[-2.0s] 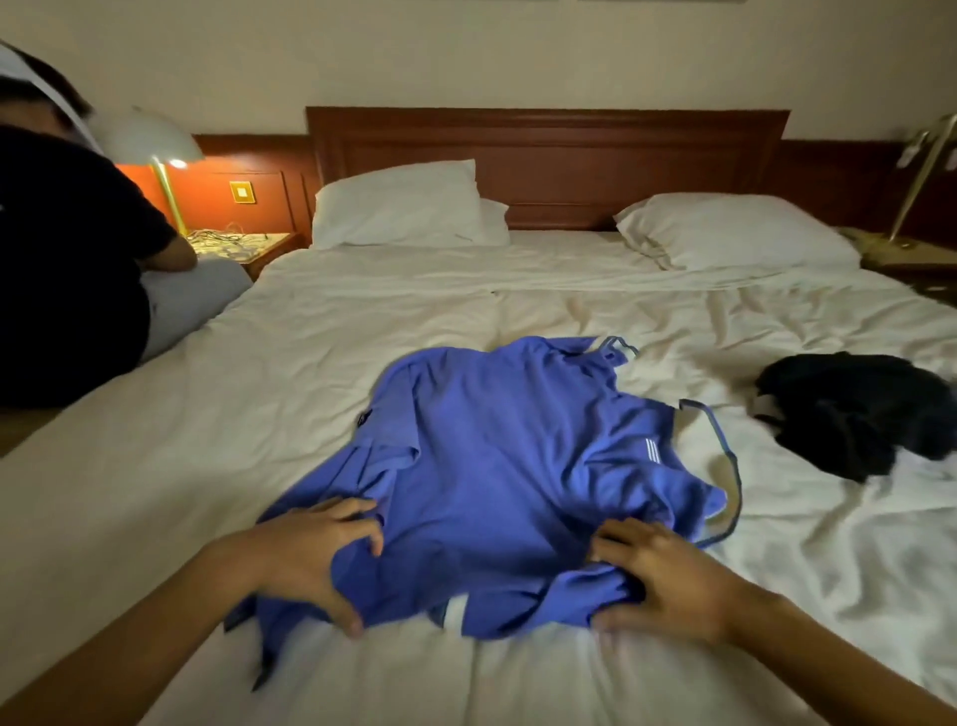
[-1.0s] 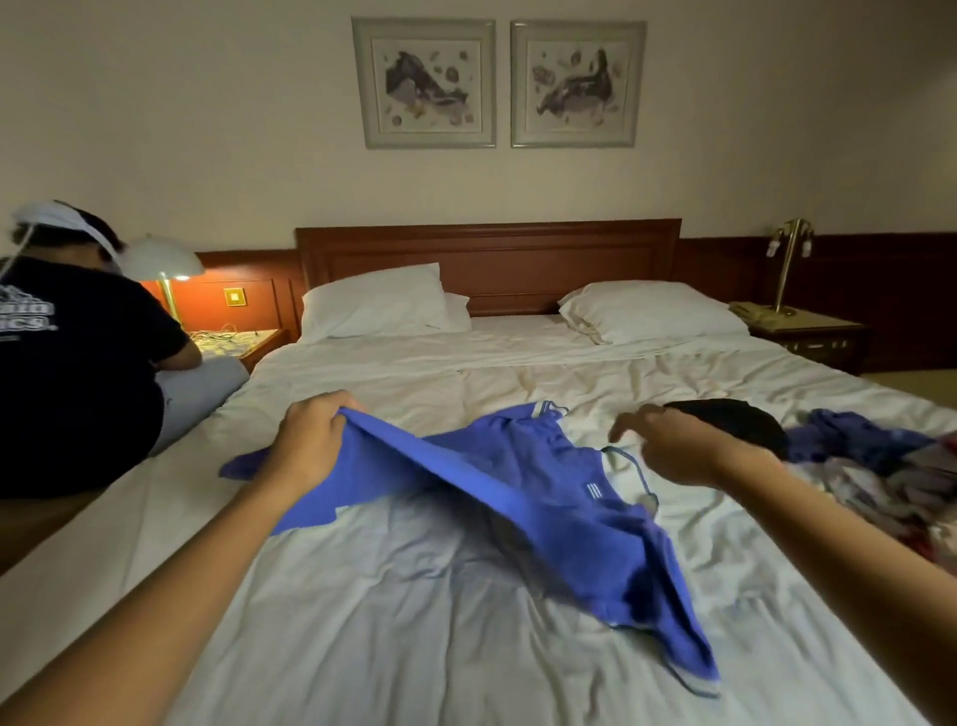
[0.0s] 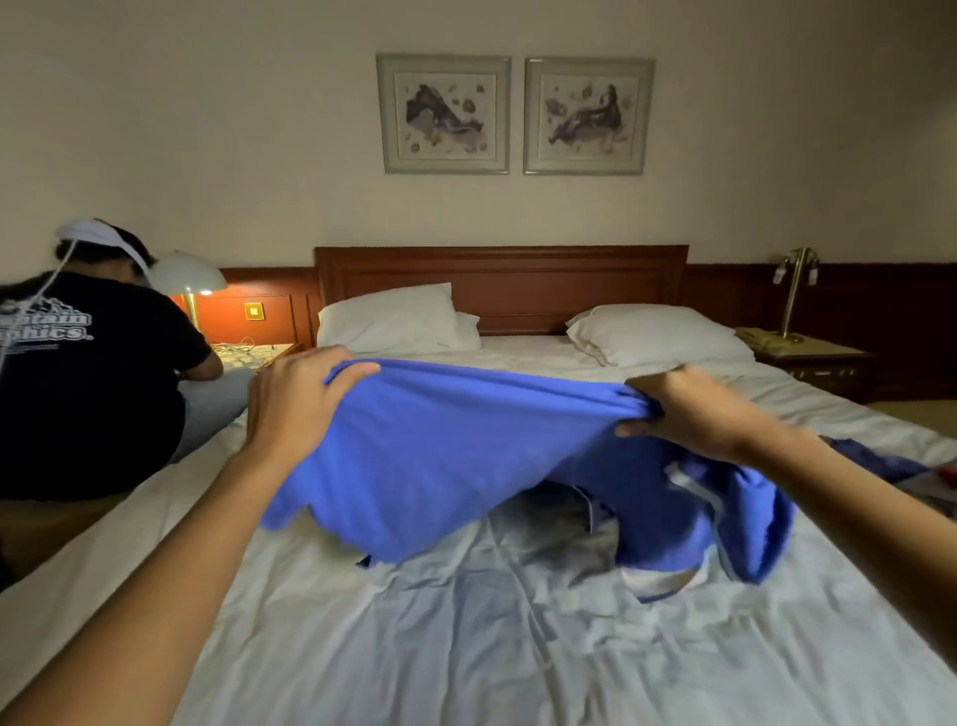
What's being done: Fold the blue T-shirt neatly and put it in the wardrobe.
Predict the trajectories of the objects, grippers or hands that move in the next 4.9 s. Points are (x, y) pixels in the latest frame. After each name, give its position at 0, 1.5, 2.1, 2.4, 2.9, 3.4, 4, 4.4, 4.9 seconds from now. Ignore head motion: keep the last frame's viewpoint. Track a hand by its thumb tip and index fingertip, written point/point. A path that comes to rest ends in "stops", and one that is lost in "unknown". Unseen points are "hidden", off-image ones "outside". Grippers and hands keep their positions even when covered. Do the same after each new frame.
blue T-shirt: (508, 442) (480, 538) (495, 571) (476, 570) (472, 568) (466, 576) (446, 584) (467, 582) (460, 576)
left hand: (373, 362)/(343, 388) (336, 625)/(343, 609) (306, 634)/(291, 601) (271, 621)/(257, 609) (216, 602)/(203, 590) (314, 563)/(286, 568) (258, 545)/(252, 538) (329, 497)/(303, 507) (376, 471)/(370, 477)
right hand: (619, 431)/(651, 415) (650, 631)/(602, 624) (640, 648)/(642, 610) (642, 668)/(657, 623) (540, 587)/(561, 622) (445, 586)/(444, 549) (442, 569)/(442, 536) (440, 543)/(445, 508) (448, 508)/(453, 482)

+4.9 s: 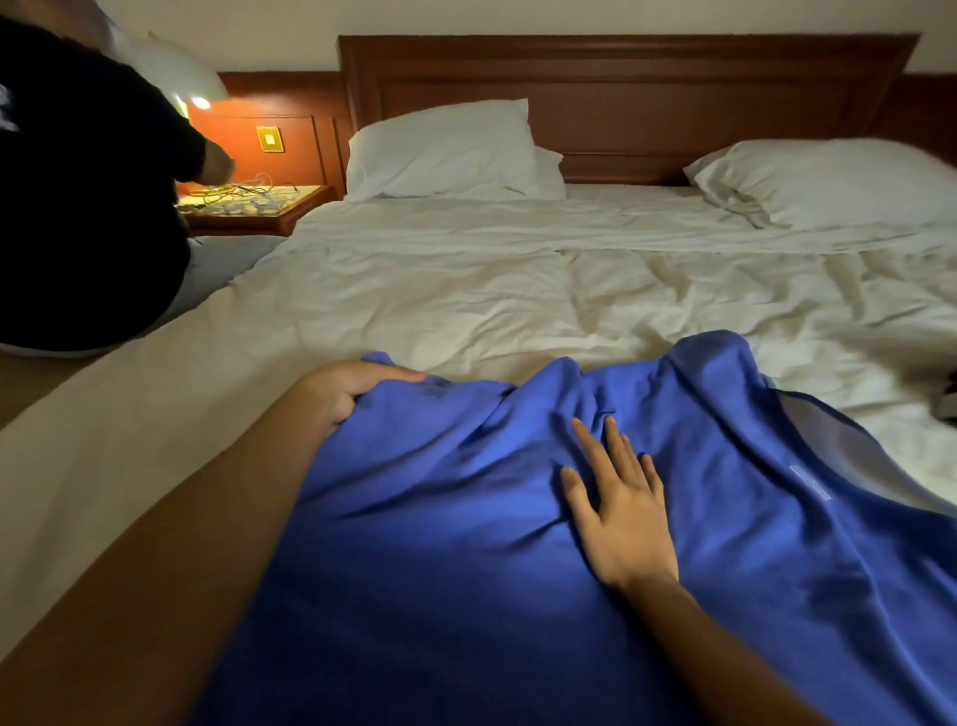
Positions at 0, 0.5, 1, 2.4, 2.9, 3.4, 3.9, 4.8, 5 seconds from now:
blue T-shirt: (561, 546) (540, 544) (566, 572) (595, 602) (595, 602) (621, 568) (585, 530) (578, 507) (571, 503)
left hand: (431, 381)/(421, 390) (335, 367)/(317, 375) (265, 558)/(249, 542) outside/(385, 701) (678, 608)/(626, 516) (683, 487)/(643, 425) (608, 413)/(570, 364) (551, 400)/(527, 366) (553, 400)/(528, 367)
right hand: (568, 471)/(575, 419) (572, 469)/(585, 424) (560, 597)/(568, 520) outside (872, 485)/(894, 415) (943, 519)/(941, 494) (657, 380)/(652, 350) (667, 331)/(699, 344) (665, 360)/(668, 320)

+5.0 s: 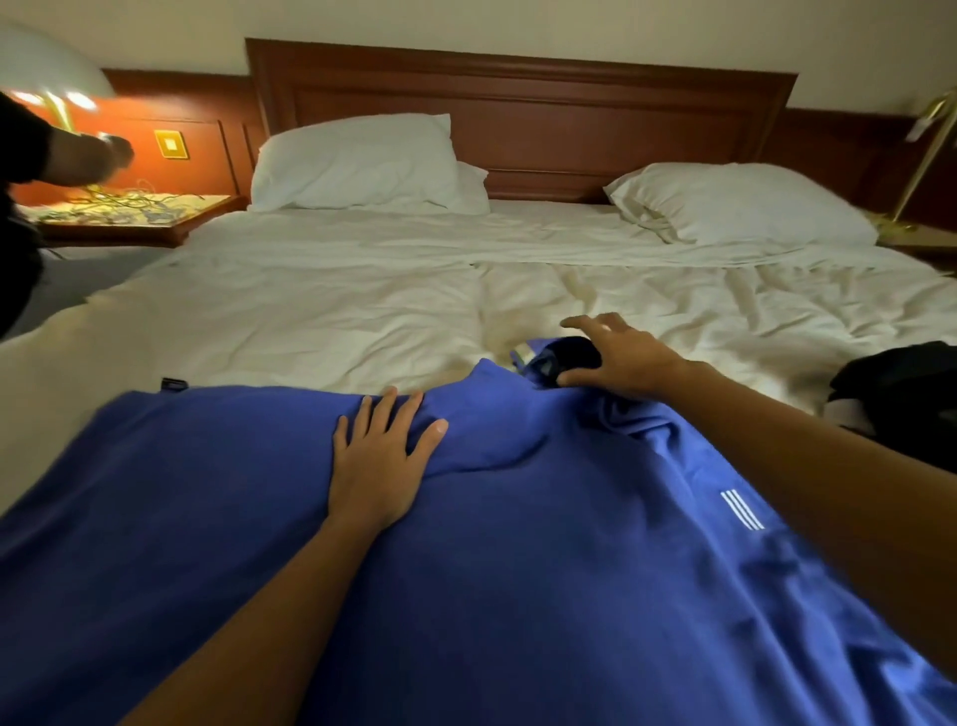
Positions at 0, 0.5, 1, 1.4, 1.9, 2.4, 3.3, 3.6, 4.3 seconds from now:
blue T-shirt: (471, 539) (467, 536) (471, 539) (454, 535) (454, 527) (458, 540) (458, 540) (458, 540) (444, 547)
left hand: (436, 427)/(417, 389) (438, 430)/(415, 390) (442, 420)/(416, 380) (441, 418)/(415, 378) (439, 418)/(413, 377) (439, 416)/(412, 377) outside outside outside
right hand: (560, 377)/(564, 334) (569, 287)/(588, 276) (574, 380)/(569, 356) (515, 369)/(515, 369) (496, 344)/(510, 338) (529, 423)/(530, 398) outside outside outside

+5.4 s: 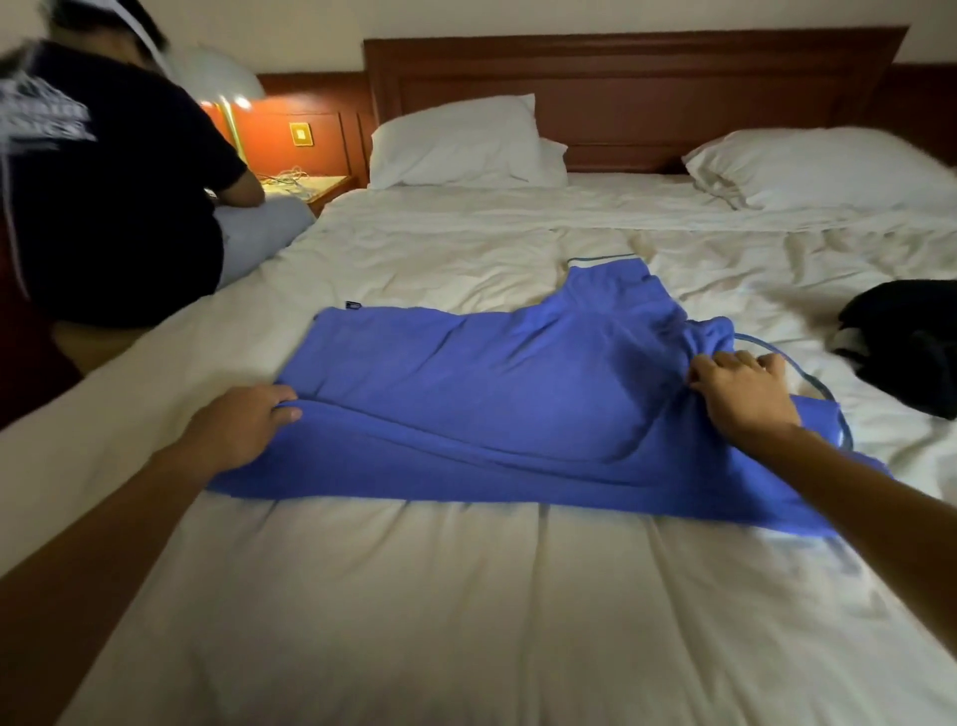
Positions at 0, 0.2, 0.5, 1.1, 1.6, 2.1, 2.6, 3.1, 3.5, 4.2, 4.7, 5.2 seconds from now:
blue T-shirt: (516, 407) (509, 401) (513, 402) (507, 396) (538, 450) (551, 478) (551, 482) (525, 484) (525, 499) (533, 490) (520, 486) (527, 492)
left hand: (294, 411)/(282, 425) (287, 405)/(282, 405) (296, 412)/(289, 417) (302, 494)/(334, 429) (252, 537)/(288, 512) (227, 587)/(265, 565) (330, 511)/(329, 472) (297, 470)/(298, 481) (378, 501)/(381, 455) (379, 510)/(379, 455) (379, 512)/(383, 460) (377, 505)/(385, 473)
right hand: (714, 385)/(705, 382) (687, 345)/(685, 337) (652, 411)/(657, 369) (763, 482)/(720, 435) outside/(838, 541) outside/(882, 601) (746, 530)/(738, 467) (707, 491)/(687, 456) (785, 626)/(784, 570) (834, 574)/(793, 512) (828, 560)/(811, 521) (861, 507)/(889, 485)

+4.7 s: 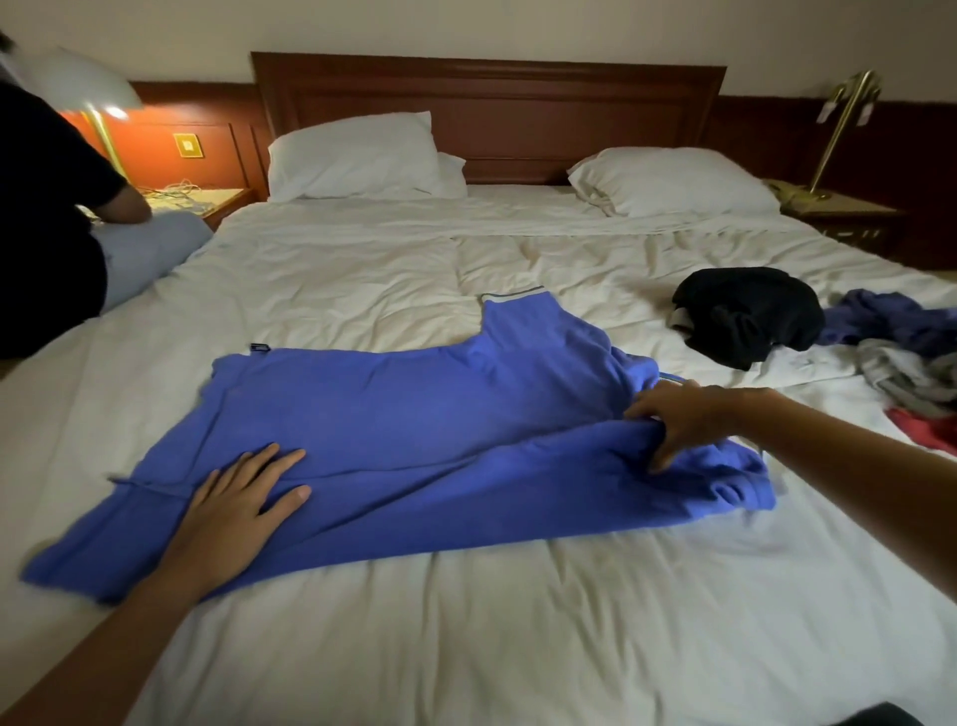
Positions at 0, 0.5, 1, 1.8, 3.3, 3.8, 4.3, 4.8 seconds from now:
blue T-shirt: (419, 452) (426, 456) (415, 457) (418, 456) (415, 470) (420, 457) (411, 452) (443, 481)
left hand: (297, 493)/(299, 451) (295, 488)/(301, 461) (297, 489)/(300, 461) (294, 490)/(297, 460) (344, 400)/(333, 369) (300, 358)/(281, 374) (284, 362)/(265, 369) (230, 478)/(218, 467)
right hand: (646, 473)/(638, 449) (668, 434)/(683, 415) (665, 507)/(632, 469) (681, 512)/(680, 503) (508, 400)/(500, 376) (504, 348)/(517, 330) (525, 344)/(531, 333) (661, 449)/(659, 413)

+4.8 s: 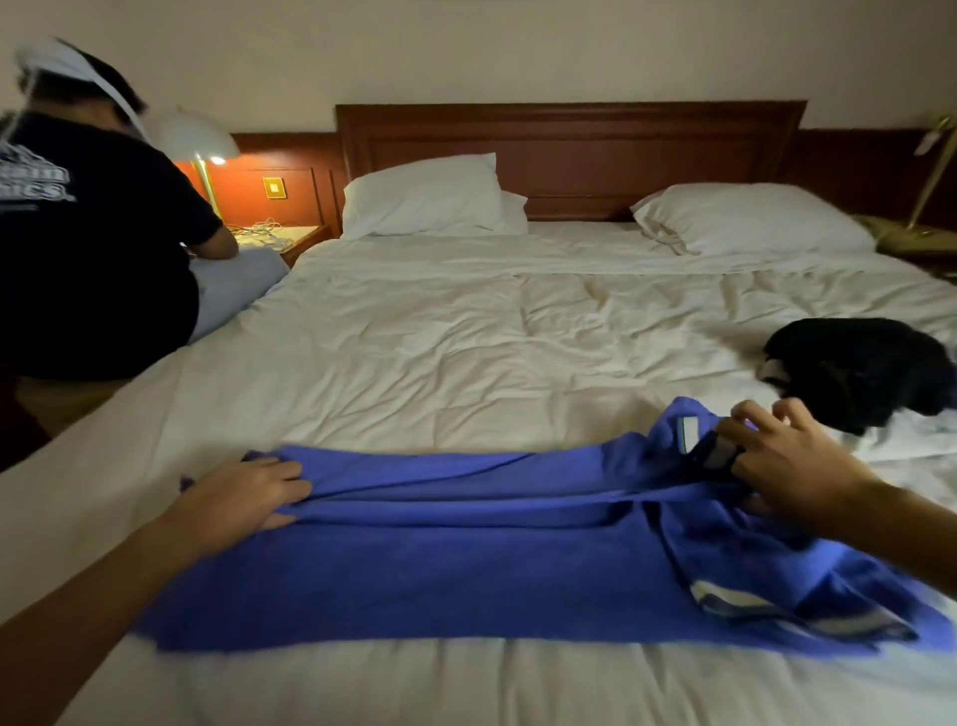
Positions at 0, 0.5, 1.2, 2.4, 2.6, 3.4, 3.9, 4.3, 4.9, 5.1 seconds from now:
blue T-shirt: (516, 546) (530, 545) (505, 556) (503, 552) (513, 549) (520, 542) (506, 546) (511, 547) (520, 549) (542, 546)
left hand: (299, 523)/(288, 512) (312, 512)/(306, 498) (369, 480)/(362, 460) (334, 526)/(355, 476) (332, 539)/(354, 492) (312, 483)/(292, 452) (263, 438)/(244, 463) (321, 462)/(313, 429) (279, 503)/(247, 472) (256, 509)/(255, 485)
right hand: (773, 533)/(771, 490) (769, 559)/(806, 540) (604, 455)/(597, 420) (690, 485)/(683, 474) (701, 483)/(686, 473) (643, 506)/(623, 469) (514, 495)/(507, 466) (491, 518)/(490, 477) (441, 529)/(466, 485) (436, 541)/(451, 492)

